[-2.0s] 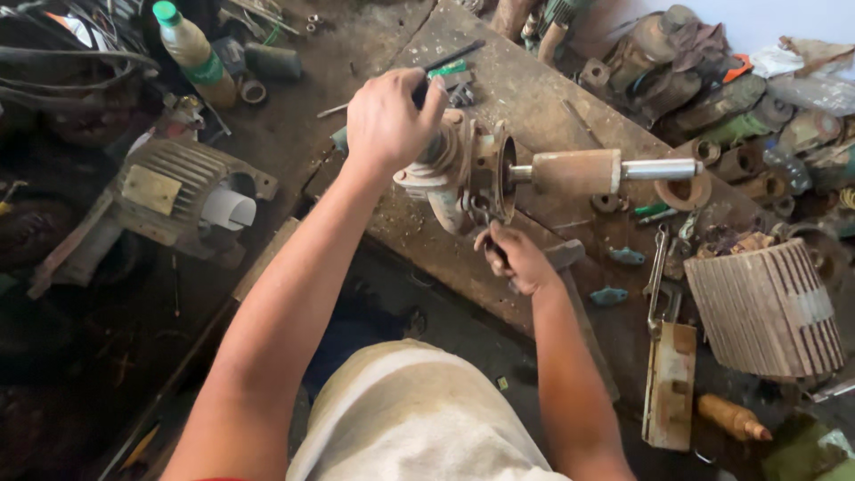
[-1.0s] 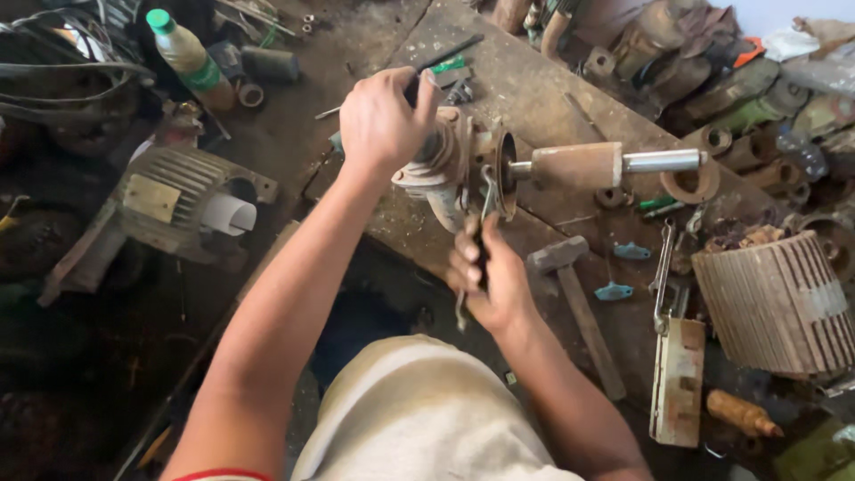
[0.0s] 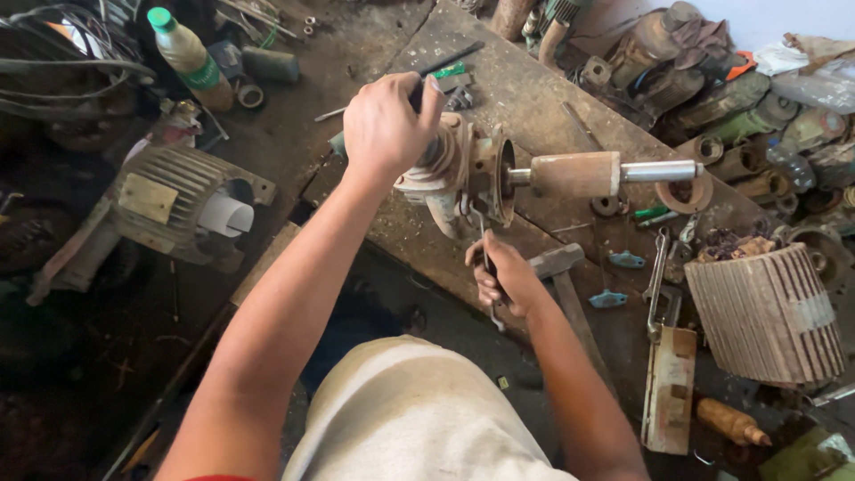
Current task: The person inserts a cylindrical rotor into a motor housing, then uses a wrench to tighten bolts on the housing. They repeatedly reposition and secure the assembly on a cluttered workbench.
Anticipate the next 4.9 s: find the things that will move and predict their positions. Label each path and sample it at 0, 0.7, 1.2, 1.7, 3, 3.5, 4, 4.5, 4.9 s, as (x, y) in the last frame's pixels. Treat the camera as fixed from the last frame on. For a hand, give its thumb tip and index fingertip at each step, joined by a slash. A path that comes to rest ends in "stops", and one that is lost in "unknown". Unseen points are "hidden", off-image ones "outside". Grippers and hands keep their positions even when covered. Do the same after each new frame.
pump housing with rotor shaft: (488, 174) (484, 177) (488, 166) (483, 169) (485, 178) (488, 185) (476, 205) (453, 252) (446, 249)
offset ring wrench: (486, 263) (466, 253) (498, 253) (497, 238) (484, 261) (514, 287) (711, 244) (657, 404) (642, 399)
left hand: (434, 82)/(412, 106) (430, 85)/(412, 108) (432, 73)/(410, 103) (427, 81)/(406, 108) (426, 95)/(409, 123) (431, 124)/(403, 134) (397, 198)/(386, 197) (359, 303)/(341, 249) (381, 342)/(355, 291)
right hand: (492, 233)/(475, 262) (476, 210)/(474, 222) (504, 246)/(485, 265) (505, 230)/(495, 250) (484, 272)/(475, 291) (528, 299)/(516, 302) (678, 234)/(674, 238) (619, 379)/(605, 370) (609, 374)/(608, 356)

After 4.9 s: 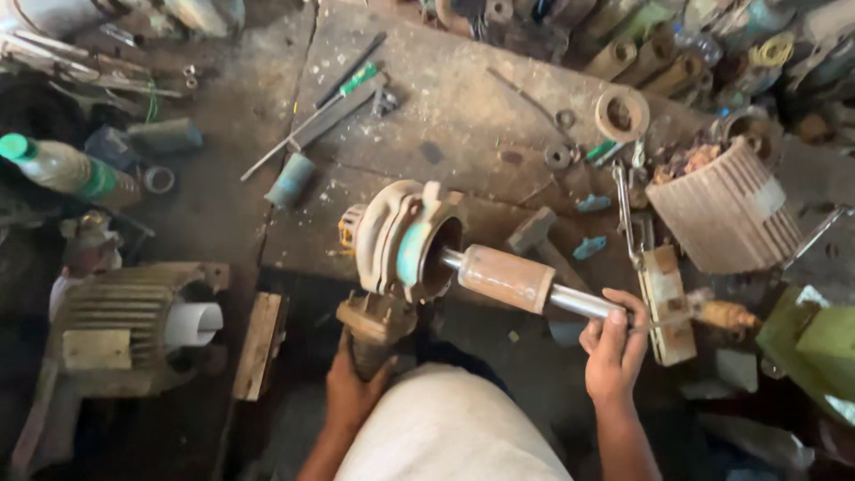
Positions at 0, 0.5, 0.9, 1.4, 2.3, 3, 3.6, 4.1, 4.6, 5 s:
pump housing with rotor shaft: (421, 249) (416, 205) (450, 218) (439, 197) (477, 160) (454, 169) (458, 169) (460, 166) stops
offset ring wrench: (651, 321) (635, 187) (626, 256) (582, 193) (536, 218) (515, 176) (480, 71) (517, 106) (513, 108) (531, 50)
left hand: (393, 357)/(345, 319) (409, 327)/(356, 303) (401, 331)/(350, 299) (406, 308)/(358, 293) (479, 224)/(484, 178) (441, 129)/(436, 107) (444, 143)/(444, 103) (451, 132)/(449, 115) stops
right hand: (615, 309)/(607, 292) (609, 189)/(595, 181) (602, 270)/(590, 259) (569, 209)/(563, 206) (563, 245)/(542, 224) (497, 163)/(495, 152) (470, 69)/(474, 85) (498, 94)/(496, 94) (487, 94)/(488, 91) (514, 46)/(506, 66)

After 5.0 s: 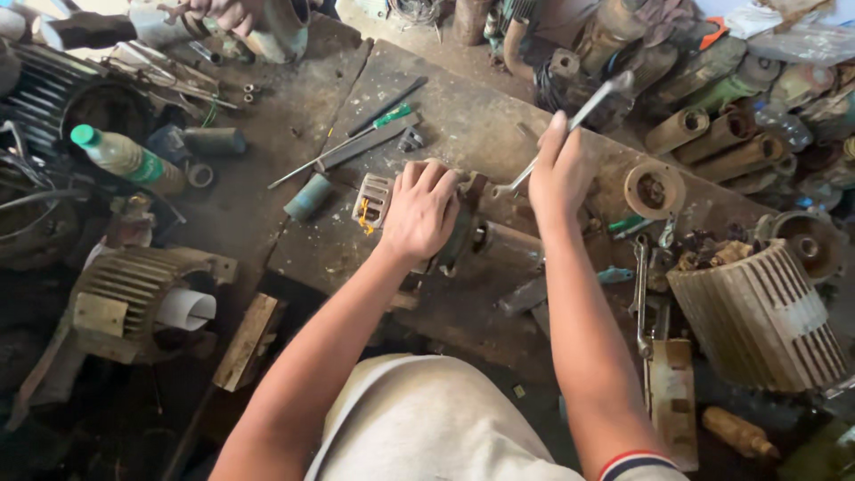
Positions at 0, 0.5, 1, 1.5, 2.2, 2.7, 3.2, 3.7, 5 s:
offset ring wrench: (561, 134) (490, 253) (556, 149) (464, 273) (524, 132) (493, 253) (514, 139) (511, 230) (465, 272)
right hand: (542, 128)/(536, 144) (487, 234)/(492, 227) (533, 143)/(528, 143) (455, 252)/(460, 246) (512, 130)/(511, 136) (477, 234)/(482, 230) (504, 144)/(500, 152) (494, 216)/(491, 215) (453, 267)/(459, 256)

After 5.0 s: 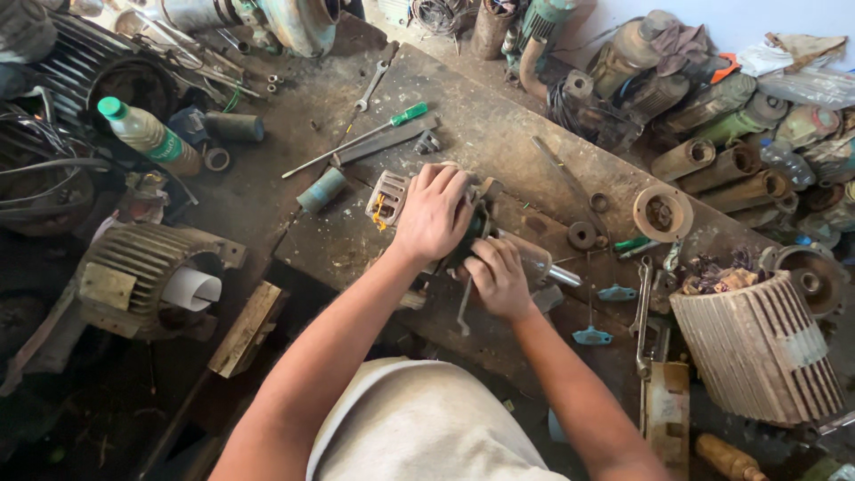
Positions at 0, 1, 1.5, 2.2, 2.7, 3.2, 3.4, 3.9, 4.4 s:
offset ring wrench: (473, 274) (533, 153) (530, 215) (536, 139) (483, 274) (496, 267) (484, 272) (521, 146) (497, 260)
left hand: (469, 207)/(470, 177) (470, 208)/(470, 178) (469, 205)/(473, 186) (470, 207)/(475, 184) (468, 239)/(429, 169) (465, 238)/(430, 182) stops
right hand: (461, 268)/(468, 257) (516, 153)/(513, 160) (515, 200)/(511, 200) (523, 139)/(522, 143) (473, 253)/(479, 251) (481, 250)/(486, 250) (471, 258)/(476, 256) (518, 135)/(512, 148) (490, 246)/(491, 245)

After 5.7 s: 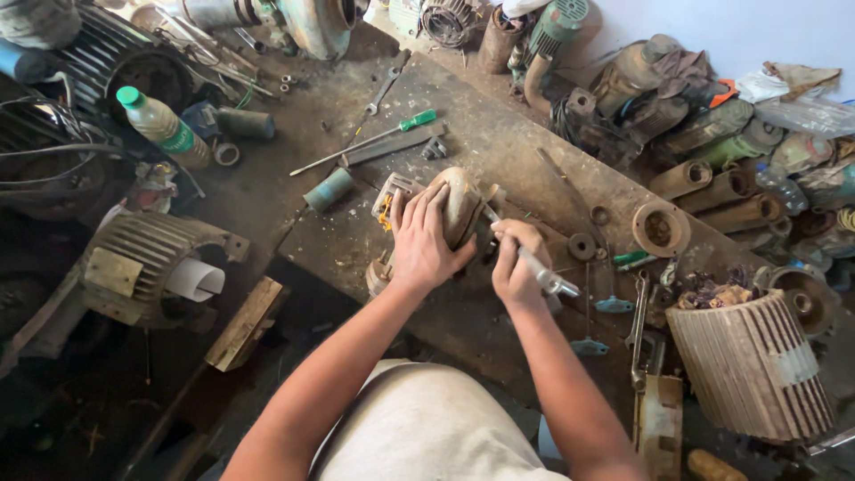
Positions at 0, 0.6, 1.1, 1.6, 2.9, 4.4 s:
offset ring wrench: (518, 247) (539, 190) (536, 226) (546, 220) (539, 227) (522, 256)
left hand: (472, 244)/(441, 186) (470, 241)/(439, 188) (470, 242)/(441, 188) (472, 241)/(442, 188) (473, 243)/(442, 190) (417, 320)/(368, 273)
right hand: (506, 240)/(508, 235) (532, 182)/(526, 182) (523, 193)/(526, 185) (531, 198)/(526, 195) (522, 211)/(527, 209) (512, 240)/(513, 234)

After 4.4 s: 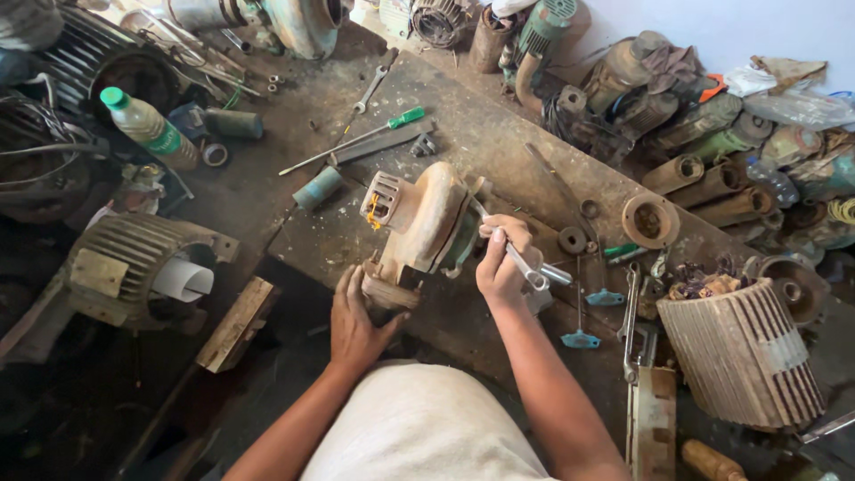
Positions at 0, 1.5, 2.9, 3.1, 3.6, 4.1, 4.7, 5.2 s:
pump housing with rotor shaft: (457, 232) (458, 232) (457, 215) (464, 238) (463, 221) (473, 213) (474, 229) (478, 233)
offset ring wrench: (508, 246) (583, 262) hidden hidden hidden hidden (576, 263) (607, 264)
wooden-handled hammer: hidden (550, 359) (471, 256) (396, 224) (493, 232) (482, 290) (516, 390) (532, 358)
left hand: (405, 314)/(355, 267) (399, 317)/(352, 271) (409, 327)/(382, 293) (412, 329)/(385, 293) (414, 329)/(387, 295) (417, 325)/(389, 292) (397, 331)/(374, 290) (406, 313)/(389, 296)
right hand: (497, 230)/(498, 225) (586, 265)/(586, 239) (416, 268)/(443, 241) (338, 251)/(362, 199) (433, 240)/(463, 213) (433, 288)/(452, 255) (493, 383)/(514, 361) (580, 305)/(587, 304)

